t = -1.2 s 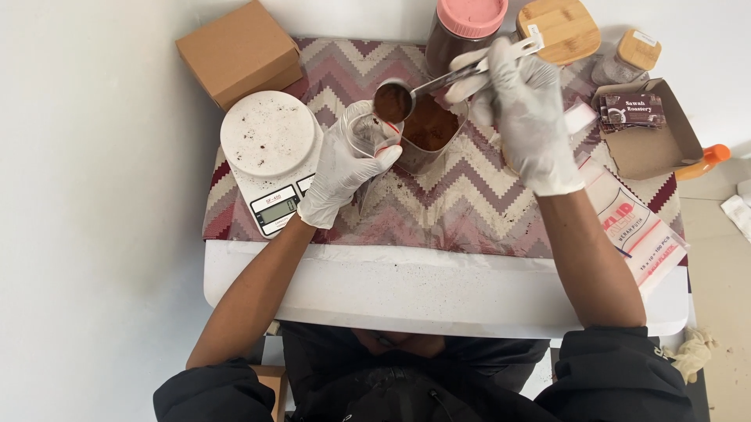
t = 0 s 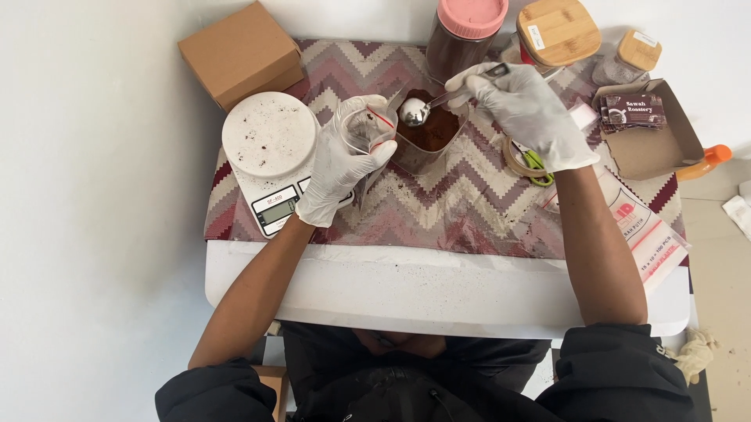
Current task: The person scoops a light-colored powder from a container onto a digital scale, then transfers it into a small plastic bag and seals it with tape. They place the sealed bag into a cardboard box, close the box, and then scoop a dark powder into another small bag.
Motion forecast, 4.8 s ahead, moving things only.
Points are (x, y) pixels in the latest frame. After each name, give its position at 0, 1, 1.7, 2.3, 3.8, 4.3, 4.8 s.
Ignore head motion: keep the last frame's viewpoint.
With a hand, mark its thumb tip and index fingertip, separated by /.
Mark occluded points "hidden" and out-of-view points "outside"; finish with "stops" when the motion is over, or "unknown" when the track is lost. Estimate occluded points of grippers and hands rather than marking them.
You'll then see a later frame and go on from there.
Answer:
metal measuring scoop: (444, 98) (455, 74) (404, 132) (438, 88) (447, 72) (403, 113) (445, 114)
right hand: (466, 75)/(446, 90) (495, 44)/(476, 61) (499, 170)/(432, 125) (485, 60)/(458, 73) (508, 42)/(480, 71) (447, 95)/(427, 104) (460, 82)/(461, 113)

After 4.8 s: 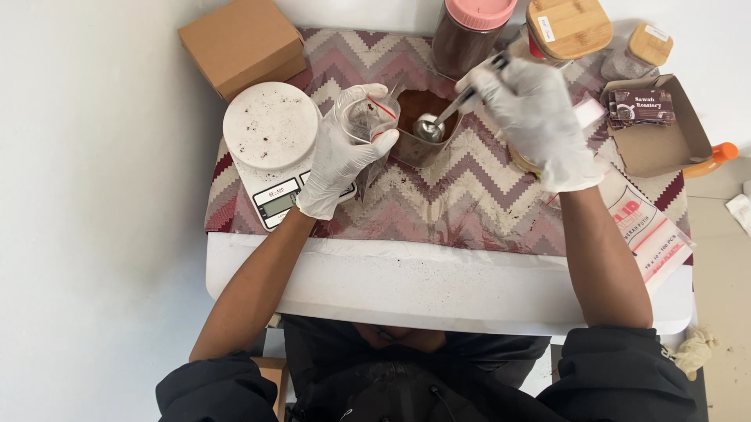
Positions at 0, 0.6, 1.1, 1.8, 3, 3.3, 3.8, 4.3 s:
metal measuring scoop: (452, 107) (443, 116) (461, 61) (441, 85) (454, 94) (466, 64) (421, 93) (462, 78)
small clear zip bag with red strip: (370, 128) (369, 129) (372, 130) (370, 129) (372, 129) (373, 130) (369, 129) (261, 90)
left hand: (392, 133)/(385, 94) (393, 131)/(384, 93) (399, 135)/(391, 99) (398, 135)/(387, 94) (399, 135)/(389, 98) (400, 135)/(390, 98) (398, 134)/(384, 93) (276, 74)/(261, 45)
right hand: (469, 73)/(468, 106) (462, 71)/(478, 114) (535, 18)/(493, 44) (511, 41)/(472, 61) (503, 34)/(490, 83) (548, 20)/(503, 65) (481, 63)/(457, 75) (512, 35)/(488, 58)

